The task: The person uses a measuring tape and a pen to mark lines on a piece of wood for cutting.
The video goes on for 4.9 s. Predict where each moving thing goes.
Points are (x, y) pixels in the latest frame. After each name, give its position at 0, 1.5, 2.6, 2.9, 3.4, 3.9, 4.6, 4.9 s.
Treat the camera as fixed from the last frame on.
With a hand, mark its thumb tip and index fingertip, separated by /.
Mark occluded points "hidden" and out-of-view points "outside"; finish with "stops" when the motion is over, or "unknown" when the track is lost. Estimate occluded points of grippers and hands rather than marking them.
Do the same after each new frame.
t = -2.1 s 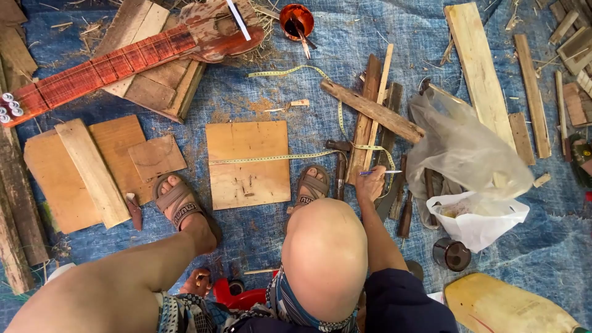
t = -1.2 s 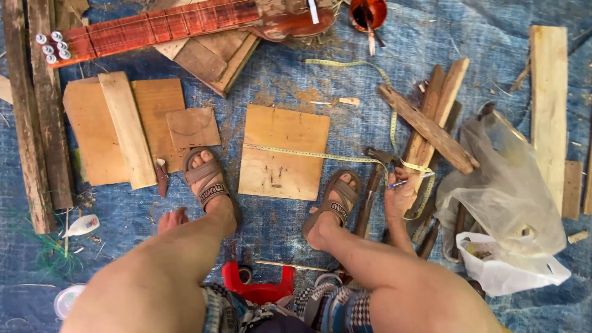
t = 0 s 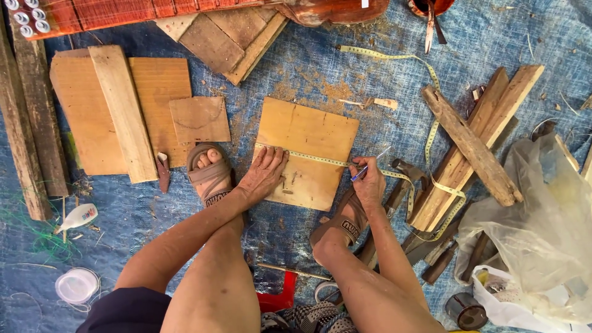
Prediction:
blue and clear pen: (370, 164) (369, 162) (370, 180) (369, 180) (369, 180) (369, 180) (363, 177) (363, 178)
left hand: (281, 178)/(286, 151) (283, 181)/(287, 153) (300, 184)/(313, 159) stops
right hand: (350, 166)/(361, 165) (352, 167)/(358, 165) (378, 176)/(364, 169) (368, 172)/(362, 170) (367, 173)/(361, 171) (367, 172)/(360, 171) (361, 170)/(355, 170) (360, 170)/(355, 170)

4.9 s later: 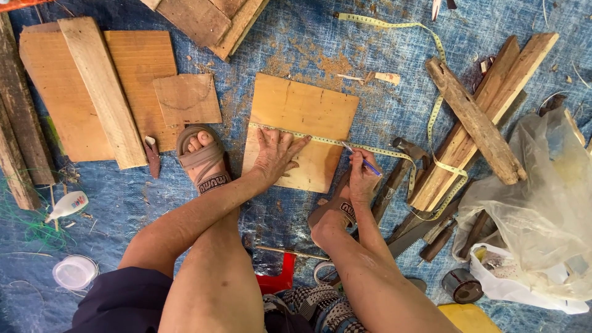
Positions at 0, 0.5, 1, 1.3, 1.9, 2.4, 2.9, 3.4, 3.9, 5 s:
blue and clear pen: (362, 159) (366, 161) (330, 143) (283, 133) (276, 132) (277, 132) (278, 131) (274, 129) (364, 142) (374, 143)
left hand: (296, 164)/(309, 136) (296, 164)/(309, 137) (297, 165)/(307, 138) (300, 164)/(294, 139) (300, 165)/(292, 148) (301, 165)/(294, 144) (302, 164)/(295, 142) (302, 164)/(295, 142) (297, 164)/(308, 135) (295, 163)/(305, 134)
right hand: (359, 151)/(353, 151) (364, 152)/(359, 151) (332, 140)/(325, 136) (282, 131)/(279, 129) (275, 131)/(272, 129) (274, 131)/(270, 128) (275, 131)/(272, 128) (273, 129)/(269, 127) (360, 143)/(355, 133) (358, 147)/(363, 143)

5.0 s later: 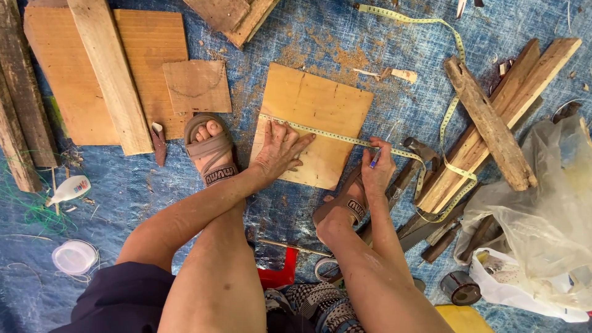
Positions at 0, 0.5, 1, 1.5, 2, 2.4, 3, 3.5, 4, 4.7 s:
blue and clear pen: (383, 146) (379, 146) (377, 147) (380, 147) (376, 145) (349, 124) (356, 121) (347, 115) (346, 114) (353, 130)
left hand: (300, 161)/(313, 133) (297, 162)/(311, 135) (295, 162)/(305, 131) (296, 160)/(305, 137) (294, 149)/(303, 139) stops
right hand: (367, 149)/(372, 146) (362, 150)/(368, 146) (363, 149)/(368, 145) (370, 144)/(371, 141) (376, 145)/(374, 134) (347, 125)/(349, 119) (354, 124)/(354, 110) (345, 116)/(345, 104) (344, 115)/(343, 104) (354, 131)/(353, 120)

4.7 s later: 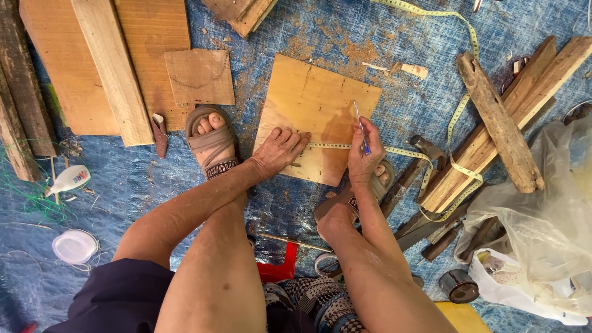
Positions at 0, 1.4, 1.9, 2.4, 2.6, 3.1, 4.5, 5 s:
blue and clear pen: (361, 128) (361, 135) (351, 118) (362, 147) (359, 154) stops
right hand: (361, 128)/(360, 117) (359, 136)/(361, 125) (349, 121)/(349, 108) (361, 149)/(362, 137) (360, 154)/(359, 142) (363, 155)/(361, 143) (360, 154)/(357, 143) (357, 155)/(355, 144)

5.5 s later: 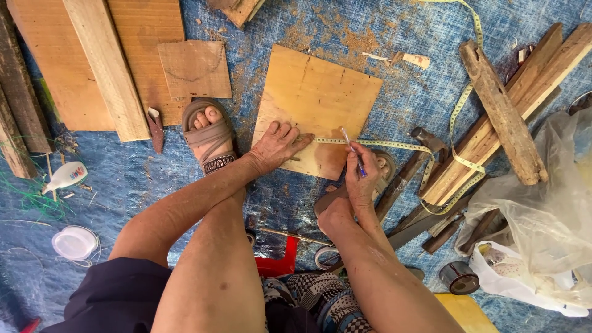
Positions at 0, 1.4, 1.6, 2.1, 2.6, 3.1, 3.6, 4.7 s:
blue and clear pen: (354, 153) (340, 141) (335, 124) (318, 105) (317, 101) (308, 111) (291, 135) (314, 103)
left hand: (302, 146)/(311, 134) (290, 148)/(294, 143) stops
right hand: (355, 150)/(353, 140) (341, 146)/(339, 137) (338, 130)/(334, 118) (318, 114)/(317, 97) (317, 112)/(316, 95) (312, 121)/(308, 106) (293, 148)/(287, 132) (313, 114)/(313, 97)

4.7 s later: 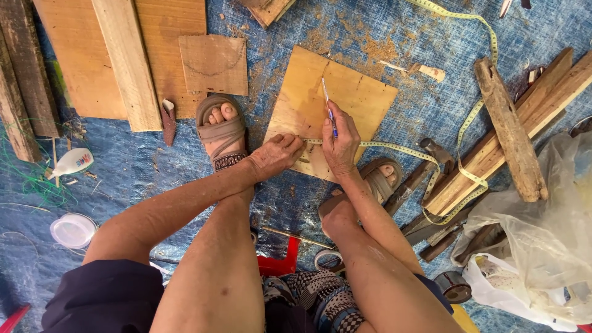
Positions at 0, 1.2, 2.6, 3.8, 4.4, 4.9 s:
blue and clear pen: (329, 108) (316, 110) (308, 109) (315, 107) (311, 120) (314, 128)
right hand: (328, 119)/(329, 102) (317, 121)/(314, 104) (312, 119)/(307, 104) (318, 116)/(314, 101) (315, 128)/(308, 116) (318, 134)/(311, 124)

